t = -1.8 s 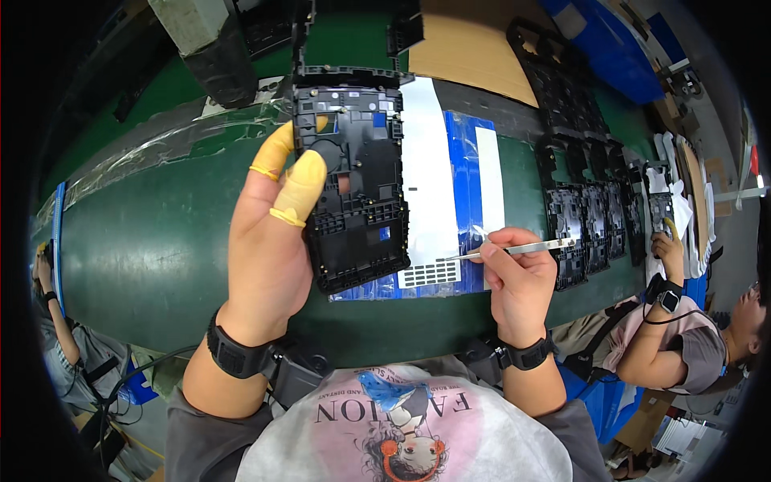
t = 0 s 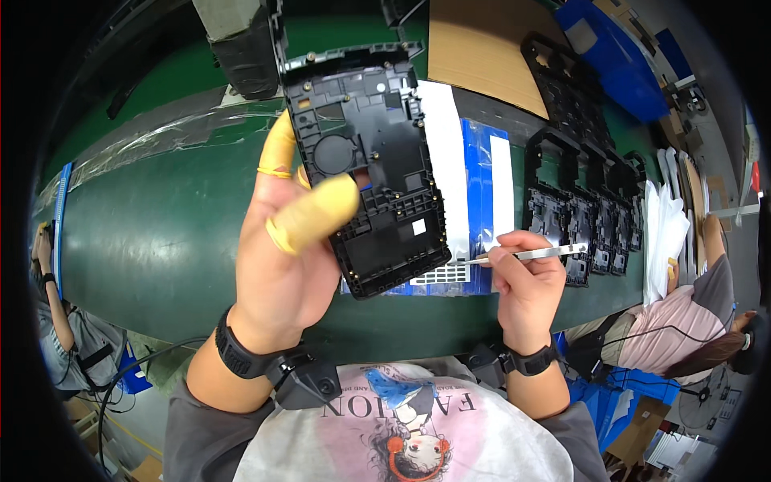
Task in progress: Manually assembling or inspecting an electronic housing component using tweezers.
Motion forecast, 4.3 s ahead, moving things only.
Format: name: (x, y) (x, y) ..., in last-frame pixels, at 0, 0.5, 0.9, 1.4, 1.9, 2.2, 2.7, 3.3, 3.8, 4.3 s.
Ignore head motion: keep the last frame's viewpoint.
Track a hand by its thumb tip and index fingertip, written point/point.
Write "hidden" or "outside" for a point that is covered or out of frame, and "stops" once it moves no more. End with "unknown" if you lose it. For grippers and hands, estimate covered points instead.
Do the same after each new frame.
metal tweezers: (528, 254) (530, 256) (534, 253) (512, 241) (510, 241) (514, 238) (594, 290) (616, 313) stops
black plastic housing: (365, 163) (381, 178) (416, 202) (434, 210) (431, 213) (433, 212) (345, 54) (370, 9) hidden hidden
left hand: (363, 198)/(334, 97) (341, 148)/(364, 122) (382, 174)/(402, 153) (392, 185)/(423, 163) (390, 190)/(421, 167) (397, 188)/(423, 169) (339, 37)/(337, 35) (366, 58)/(335, 37) (363, 27)/outside outside
right hand: (503, 251)/(512, 235) (500, 255)/(508, 238) (518, 252)/(525, 225) (490, 240)/(502, 212) (485, 239)/(497, 212) (498, 236)/(508, 210) (594, 284)/(597, 270) (618, 309)/(622, 295) stops

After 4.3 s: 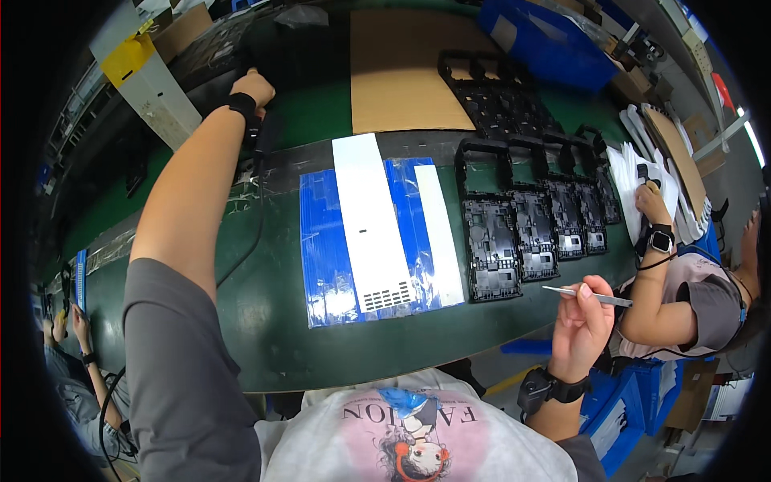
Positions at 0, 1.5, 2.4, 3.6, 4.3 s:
metal tweezers: (588, 295) (465, 259) (414, 267) (422, 265) (456, 266)
black plastic housing: (490, 231) (284, 232) (332, 241) (326, 241) (270, 234)
left hand: (263, 81)/(255, 75) (242, 226)/(266, 210) (303, 245)/(318, 219) (333, 293)/(305, 218) (223, 236)/(251, 197)
right hand: (586, 289)/(589, 276) (440, 262)/(443, 250) (401, 273)/(406, 251) (414, 262)/(420, 244) (429, 272)/(431, 259)

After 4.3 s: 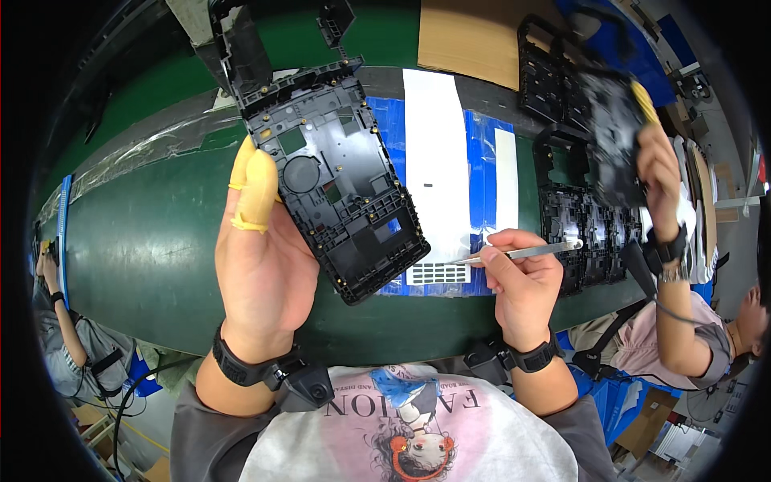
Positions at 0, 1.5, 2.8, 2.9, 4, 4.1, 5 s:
metal tweezers: (520, 253) (508, 251) (541, 262) (535, 260) (538, 268) (530, 268) (519, 257)
black plastic housing: (331, 175) hidden (300, 24) (300, 24) hidden hidden hidden
black plastic housing: hidden (469, 13) (484, 37) (467, 39) (408, 203) (414, 217) (373, 215)
right hand: (489, 253)/(494, 237) (484, 252)/(492, 220) (513, 257)/(521, 237) (508, 255)/(514, 238) (520, 267)/(526, 246) (513, 268)/(518, 242) (505, 253)/(515, 229)

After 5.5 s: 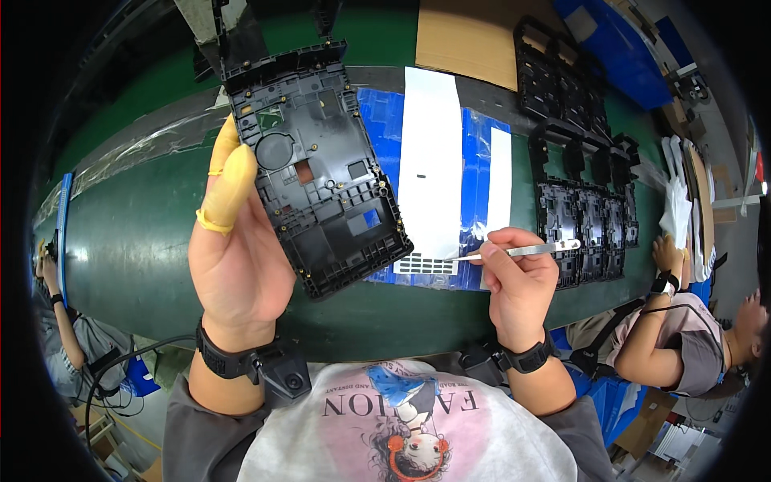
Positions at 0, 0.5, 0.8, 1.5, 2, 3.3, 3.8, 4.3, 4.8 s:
metal tweezers: (518, 252) (518, 253) (540, 261) (501, 249) (501, 245) (617, 301) (520, 254) stops
black plastic housing: (313, 163) (343, 177) (371, 199) (400, 218) (398, 218) outside outside hidden hidden
black plastic housing: (558, 211) (558, 211) (558, 211) (558, 211) (558, 211) (552, 211) (371, 167) (368, 178) (369, 180)
left hand: (225, 166)/(251, 110) (295, 162)/(310, 119) (344, 182)/(361, 136) (370, 214)/(391, 163) (371, 215)/(390, 161) (543, 196)/(522, 196) (328, 119)/(353, 113) (320, 161)/(321, 125) (326, 169)/(326, 127)
right hand: (488, 249)/(495, 233) (489, 251)/(494, 236) (521, 256)/(529, 235) (480, 250)/(489, 221) (479, 247)/(487, 219) (623, 300)/(628, 283) (489, 253)/(494, 238) (493, 253)/(495, 240) (497, 254)/(500, 239)

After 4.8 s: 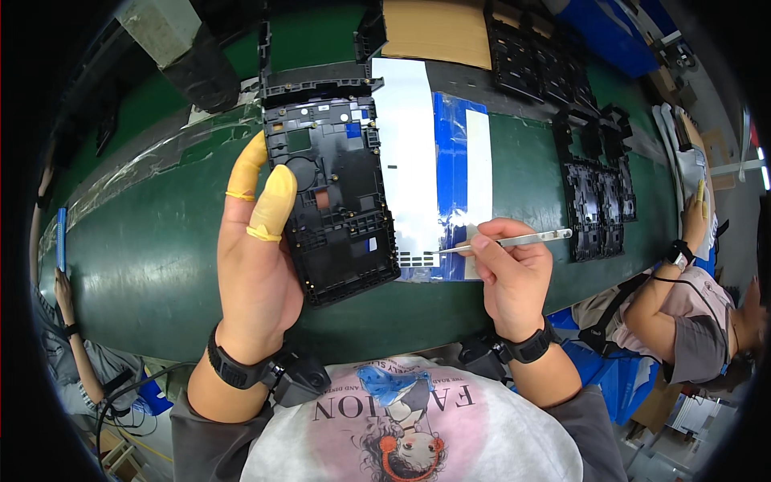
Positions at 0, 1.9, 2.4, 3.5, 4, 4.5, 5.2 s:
metal tweezers: (508, 241) (500, 242) (499, 245) (454, 229) (464, 235) (589, 268) (499, 250)
black plastic housing: (331, 181) (300, 183) (306, 189) (341, 211) (357, 212) (311, 113) (272, 21)
black plastic housing: (584, 199) (584, 199) (584, 199) (584, 199) (584, 199) (584, 199) (384, 127)
left hand: (282, 176)/(283, 132) (262, 191)/(265, 131) (264, 181)/(276, 139) (322, 216)/(338, 160) (358, 253)/(327, 161) (373, 47)/(352, 39) (356, 117)/(332, 80)
right hand: (483, 241)/(485, 225) (466, 243)/(473, 226) (467, 244)/(473, 229) (436, 230)/(442, 203) (448, 236)/(455, 207) (590, 265)/(592, 248) (475, 249)/(482, 229)

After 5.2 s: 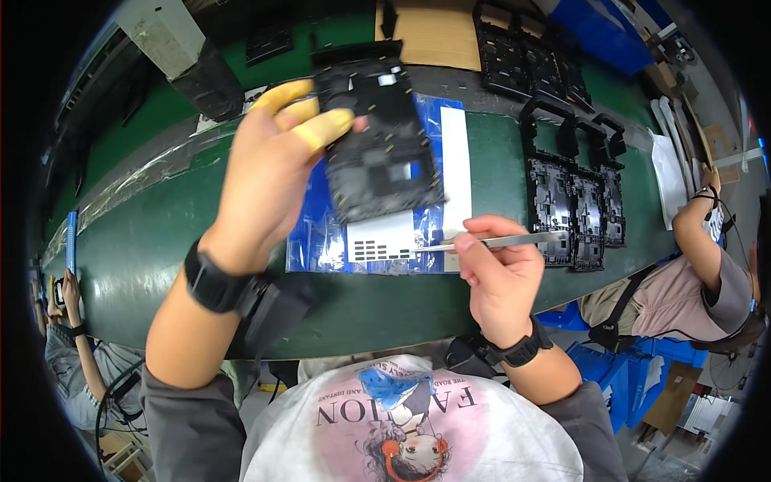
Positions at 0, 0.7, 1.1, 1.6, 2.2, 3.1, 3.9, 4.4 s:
metal tweezers: (492, 242) (487, 235) (499, 234) (441, 226) (444, 226) (474, 237) (435, 218) (435, 216)
black plastic housing: (377, 130) (298, 165) (310, 178) (312, 192) (324, 193) (229, 173) (308, 203) (306, 200)
left hand: (347, 119)/(327, 88) (282, 169)/(286, 141) (316, 185)/(321, 150) (316, 193)/(334, 155) (352, 253)/(330, 158) (218, 171)/(234, 134) (306, 202)/(333, 160) (308, 203)/(330, 158)
right hand: (468, 241)/(474, 223) (457, 238)/(459, 222) (483, 233)/(488, 213) (418, 228)/(423, 204) (417, 232)/(423, 207) (445, 240)/(448, 222) (414, 219)/(421, 190) (415, 219)/(420, 190)

